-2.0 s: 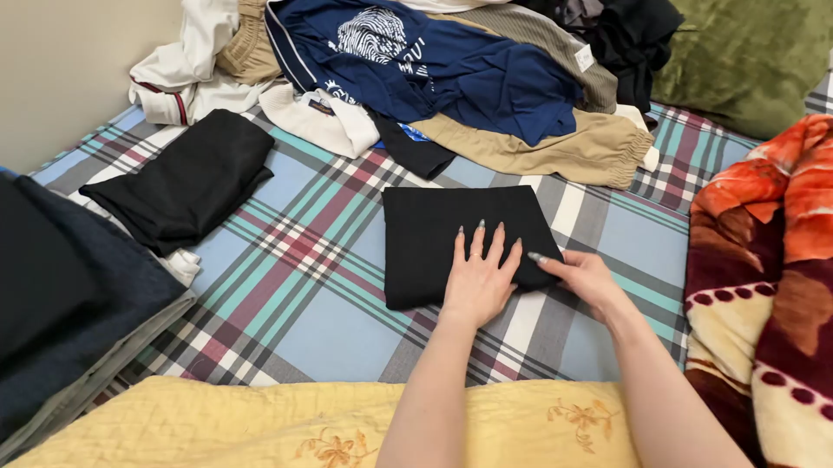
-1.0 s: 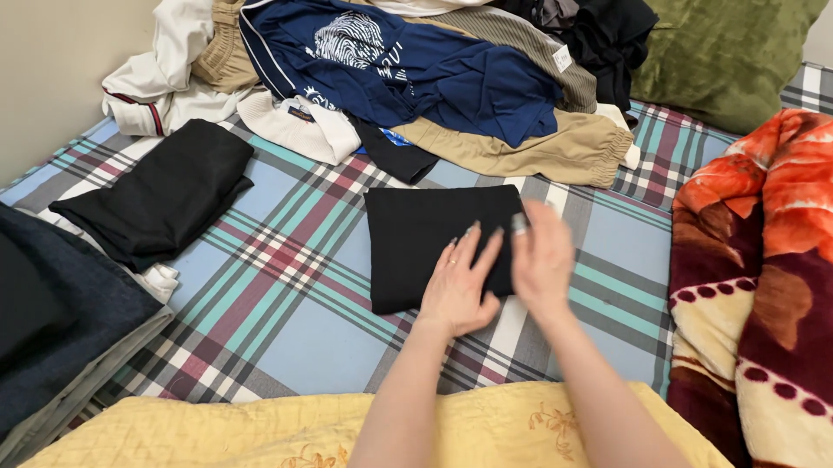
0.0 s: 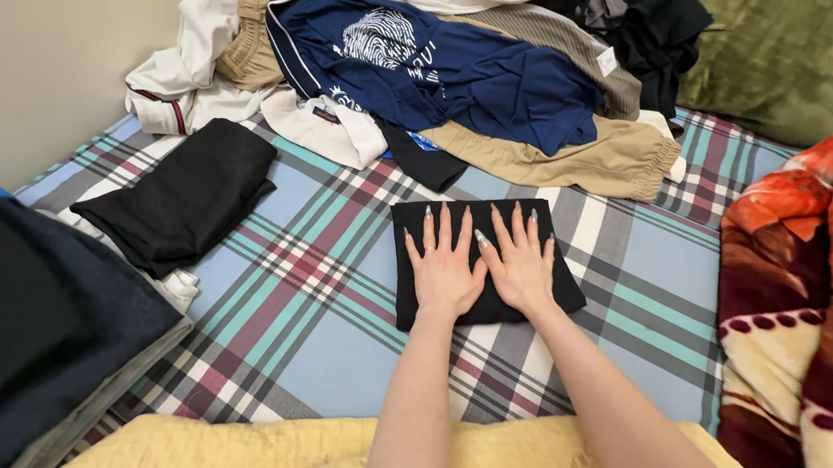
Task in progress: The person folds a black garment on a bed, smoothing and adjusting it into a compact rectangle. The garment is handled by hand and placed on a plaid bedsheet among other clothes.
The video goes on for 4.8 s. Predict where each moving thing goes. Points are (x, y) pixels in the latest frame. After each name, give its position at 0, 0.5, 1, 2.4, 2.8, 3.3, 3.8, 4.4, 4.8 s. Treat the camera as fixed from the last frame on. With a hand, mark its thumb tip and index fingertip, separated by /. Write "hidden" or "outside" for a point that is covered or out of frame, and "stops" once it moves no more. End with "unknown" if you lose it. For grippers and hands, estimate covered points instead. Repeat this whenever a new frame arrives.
folded black garment: (482, 261) (478, 260) (476, 257) (408, 326) (355, 322) (423, 231) (416, 284) (423, 291) (427, 295)
left hand: (483, 260)/(469, 213) (469, 236)/(431, 204) (432, 223)/(384, 215) (333, 311)/(313, 300) (260, 324)/(251, 294) (295, 281)/(299, 230) (351, 273)/(351, 285) (357, 289)/(346, 290) (349, 284)/(346, 303)
right hand: (479, 240)/(494, 211) (496, 223)/(517, 201) (522, 220)/(537, 205) (451, 328)/(470, 311) (414, 326)/(439, 297) (480, 261)/(489, 228) (521, 285)/(477, 271) (489, 292)/(504, 305) (506, 277)/(520, 298)

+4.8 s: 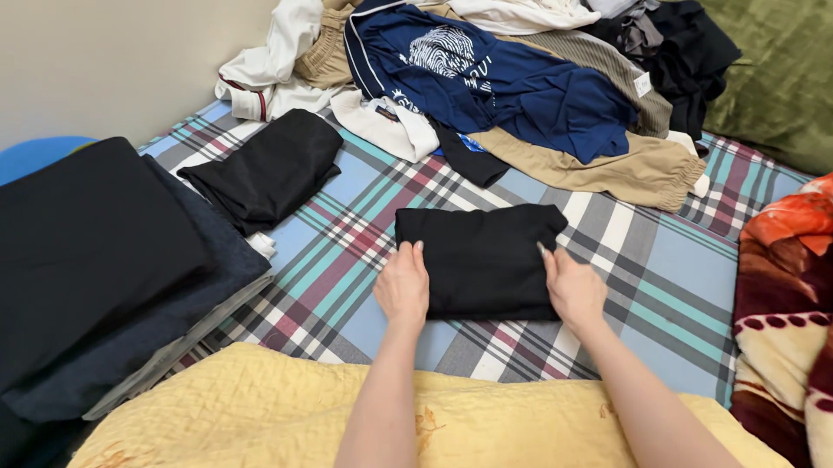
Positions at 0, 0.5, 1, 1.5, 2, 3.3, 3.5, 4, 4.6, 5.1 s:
left hand: (419, 246)/(413, 263) (424, 265)/(420, 304) (411, 281)/(413, 297) (449, 283)/(457, 311) (441, 287)/(439, 304) (501, 274)/(498, 247) (498, 272)/(495, 246) (510, 290)/(492, 247) (526, 269)/(510, 226) (525, 271)/(510, 226)
right hand: (545, 252)/(554, 273) (532, 268)/(531, 302) (545, 281)/(538, 294) (525, 284)/(518, 304) (524, 297)/(527, 302) (547, 265)/(542, 280) (533, 278)/(535, 286) (545, 278)/(548, 290) (557, 251)/(552, 253) (538, 232)/(543, 226)

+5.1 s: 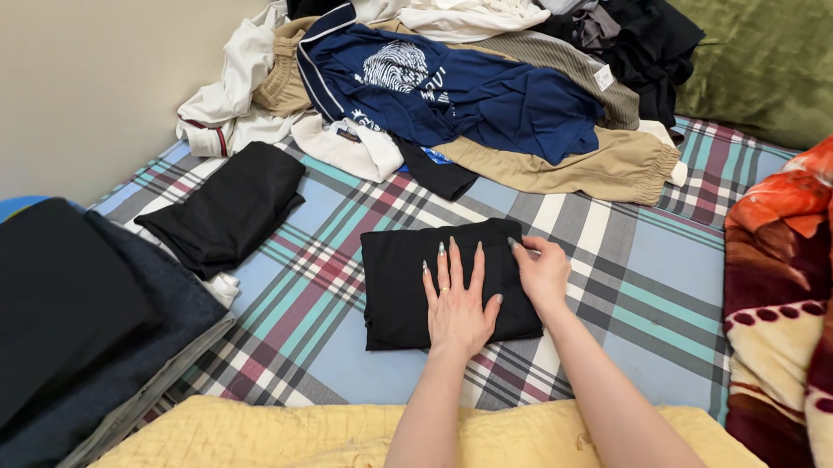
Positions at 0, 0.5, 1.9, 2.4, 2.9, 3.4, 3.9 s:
right hand: (515, 247)/(521, 238) (540, 238)/(547, 240) (503, 243)/(516, 247) (566, 236)/(540, 252) (532, 242)/(527, 261) (443, 263)/(442, 233) (518, 262)/(540, 239)

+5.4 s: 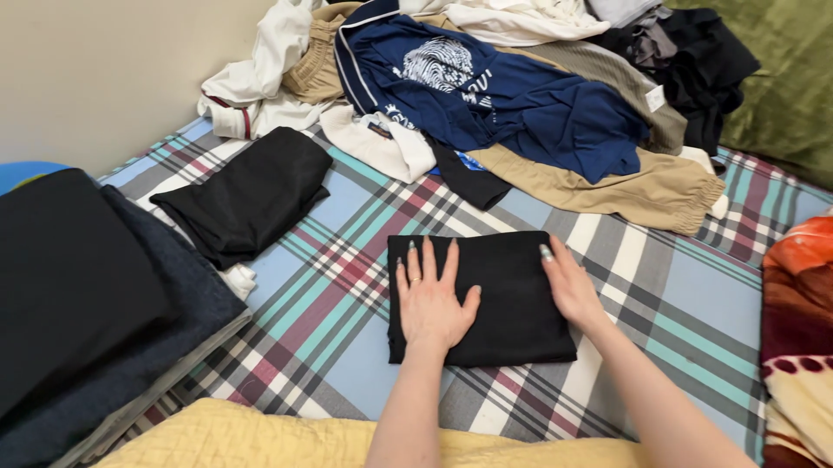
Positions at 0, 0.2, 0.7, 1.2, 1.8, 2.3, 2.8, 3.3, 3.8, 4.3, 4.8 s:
left hand: (479, 291)/(453, 244) (479, 289)/(455, 243) (519, 294)/(501, 246) (521, 295)/(500, 247) (535, 295)/(507, 249) (531, 293)/(504, 247) (533, 291)/(507, 245) (482, 277)/(479, 238) (465, 286)/(443, 249) (445, 274)/(380, 268) (431, 259)/(401, 252)
right hand: (548, 255)/(554, 237) (587, 258)/(578, 253) (546, 255)/(557, 256) (556, 252)/(560, 254) (545, 264)/(544, 279) (541, 279)/(548, 291) (542, 288)/(548, 301) (515, 265)/(522, 243) (512, 271)/(525, 244) (572, 267)/(576, 252) (561, 259)/(580, 258)

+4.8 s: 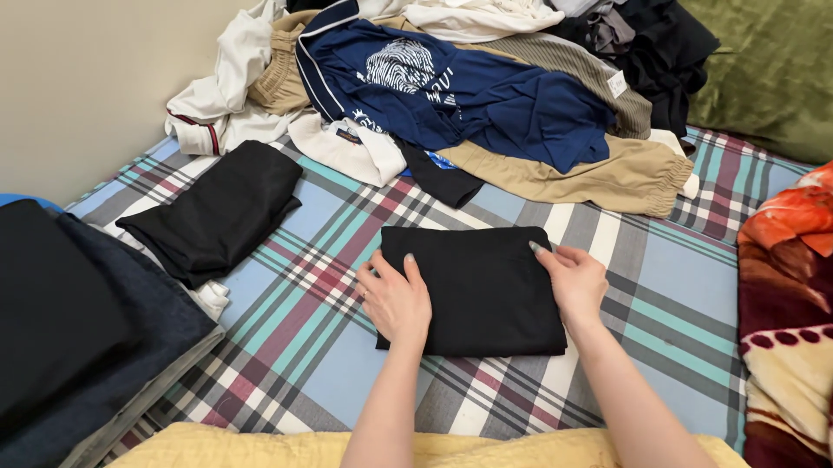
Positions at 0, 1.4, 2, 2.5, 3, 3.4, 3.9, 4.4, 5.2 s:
left hand: (408, 259)/(378, 255) (491, 274)/(458, 229) (490, 273)/(456, 230) (489, 276)/(461, 239) (489, 280)/(465, 242) (526, 305)/(527, 265) (529, 304)/(528, 260) (528, 306)/(517, 251) (535, 302)/(507, 249)
right hand: (539, 251)/(558, 248) (549, 241)/(563, 243) (542, 234)/(553, 229) (535, 235)/(565, 229) (540, 235)/(554, 223) (531, 239)/(572, 229) (551, 253)/(545, 256) (542, 258)/(547, 260) (551, 262)/(553, 282)

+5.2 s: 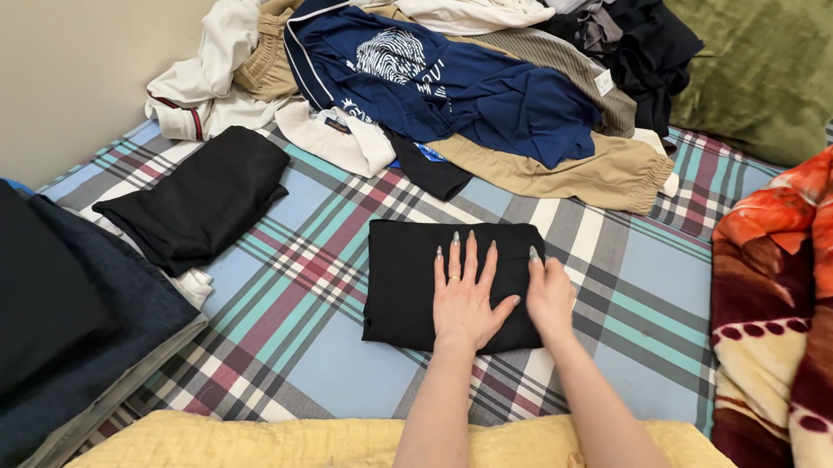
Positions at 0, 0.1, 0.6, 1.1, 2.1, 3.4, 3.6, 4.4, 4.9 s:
left hand: (520, 297)/(494, 245) (519, 296)/(494, 245) (508, 285)/(489, 243) (499, 283)/(484, 242) (427, 258)/(392, 232) (418, 253)/(365, 248) (419, 253)/(365, 249) (475, 288)/(462, 243) (507, 304)/(490, 246)
right hand: (536, 259)/(537, 278) (544, 263)/(534, 286) (533, 283)/(538, 298) (544, 290)/(546, 276) (508, 258)/(527, 234) (539, 249)/(546, 250) (528, 242)/(535, 251) (483, 239)/(495, 216) (537, 244)/(534, 241)

